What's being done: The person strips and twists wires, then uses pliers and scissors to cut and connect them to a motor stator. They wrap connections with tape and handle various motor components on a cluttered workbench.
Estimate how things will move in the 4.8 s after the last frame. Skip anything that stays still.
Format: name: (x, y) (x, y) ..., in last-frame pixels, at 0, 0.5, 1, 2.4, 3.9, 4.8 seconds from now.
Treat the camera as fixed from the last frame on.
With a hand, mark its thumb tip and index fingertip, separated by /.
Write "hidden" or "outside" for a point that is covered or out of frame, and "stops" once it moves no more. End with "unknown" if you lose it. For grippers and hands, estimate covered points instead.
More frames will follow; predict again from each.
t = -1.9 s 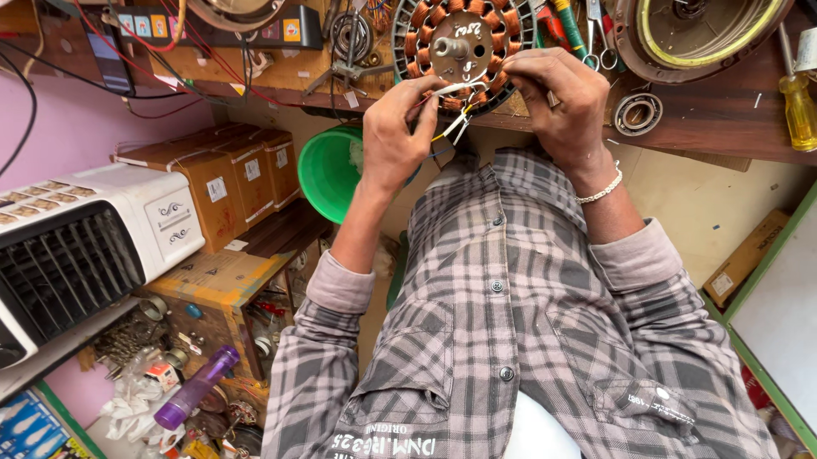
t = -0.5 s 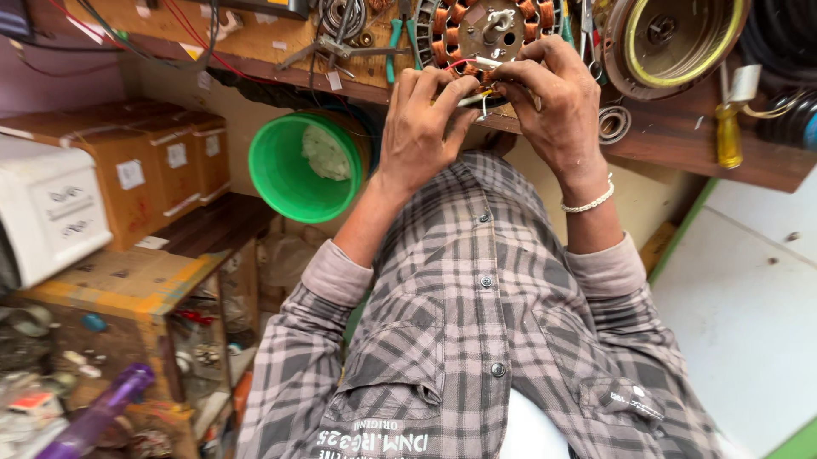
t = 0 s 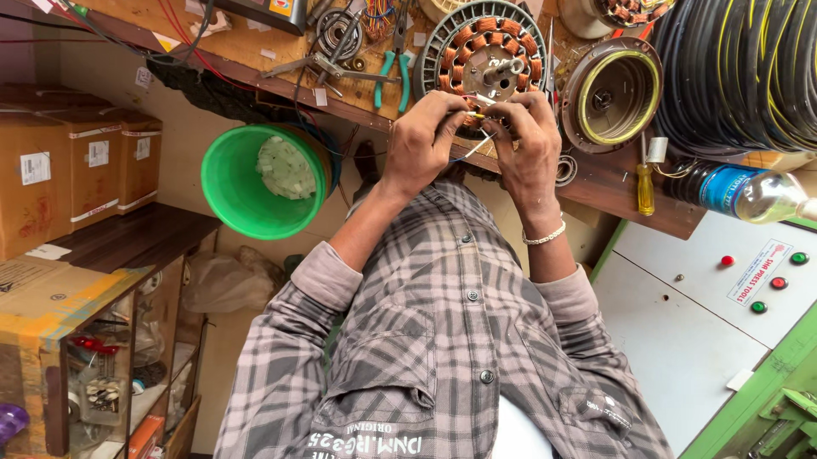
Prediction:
blue lead wire with white sleeve: (475, 149) (475, 149) (475, 149) (475, 149) (467, 135) (465, 131)
yellow lead wire with white sleeve: (472, 115) (484, 109) (481, 104) (476, 115) (445, 101) (445, 101)
left hand: (462, 113)/(463, 106) (475, 124)/(494, 105) (481, 114)/(479, 108) (476, 120)/(474, 110) (479, 136)/(477, 125) (478, 126)/(475, 115)

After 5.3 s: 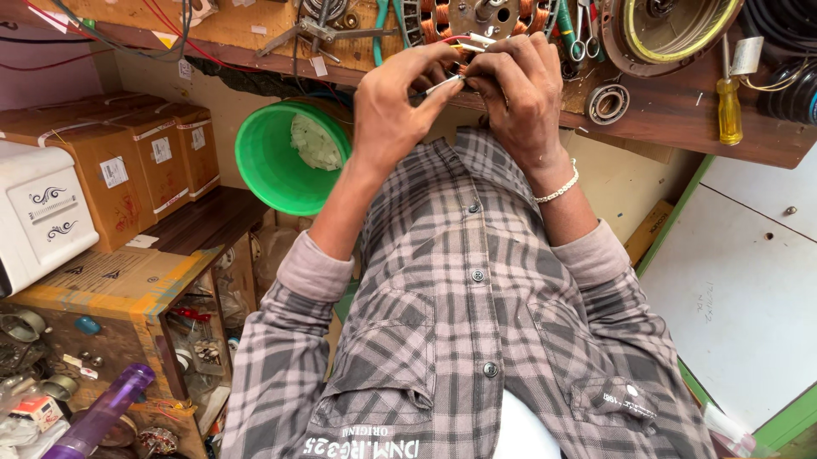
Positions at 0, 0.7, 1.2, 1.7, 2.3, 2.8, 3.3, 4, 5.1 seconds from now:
round metal motor cover with yellow ring: (671, 19) (671, 19) (671, 19) (671, 19) (671, 19) (671, 19) (713, 35) (678, 33) outside
cream ribbed plastic disc: hidden hidden hidden hidden outside outside outside outside (310, 92)
blue lead wire with white sleeve: (440, 87) (444, 88) (438, 84) (435, 89) (429, 89) (429, 90) (389, 95) stops
left hand: (454, 83)/(448, 61) (447, 97)/(442, 78) (439, 86)/(437, 76) (438, 90)/(438, 77) (434, 83)/(434, 71) (434, 82)/(423, 71) (334, 84)/(331, 56) outside (254, 40)/(256, 42)
right hand: (468, 76)/(475, 67) (466, 88)/(470, 74) (463, 83)/(477, 71) (465, 82)/(473, 75) (519, 73)/(513, 67) (683, 36)/(758, 28) (716, 94)/(735, 63) (681, 98)/(719, 49) outside

